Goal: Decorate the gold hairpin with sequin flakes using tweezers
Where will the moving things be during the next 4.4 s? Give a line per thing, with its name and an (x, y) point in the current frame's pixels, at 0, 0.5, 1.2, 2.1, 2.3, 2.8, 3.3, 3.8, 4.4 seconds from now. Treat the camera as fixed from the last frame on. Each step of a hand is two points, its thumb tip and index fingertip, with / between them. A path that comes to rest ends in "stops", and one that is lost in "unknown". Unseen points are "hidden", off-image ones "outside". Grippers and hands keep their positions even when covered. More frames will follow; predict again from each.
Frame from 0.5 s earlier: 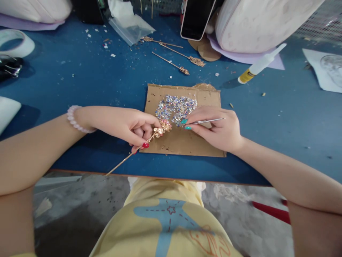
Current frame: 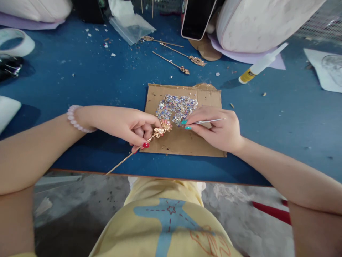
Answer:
metal tweezers: (201, 122) (203, 120) (203, 110) (203, 112) stops
left hand: (149, 149)/(168, 133) (151, 148)/(167, 134) (148, 150)/(160, 143) (148, 152)/(164, 141) (149, 151)/(163, 141) (150, 151)/(164, 141) (150, 151)/(165, 140) (150, 149)/(162, 142) (149, 152)/(167, 140)
right hand: (184, 122)/(182, 128) (185, 121)/(183, 125) (192, 115)/(190, 117) (190, 116)/(190, 118) stops

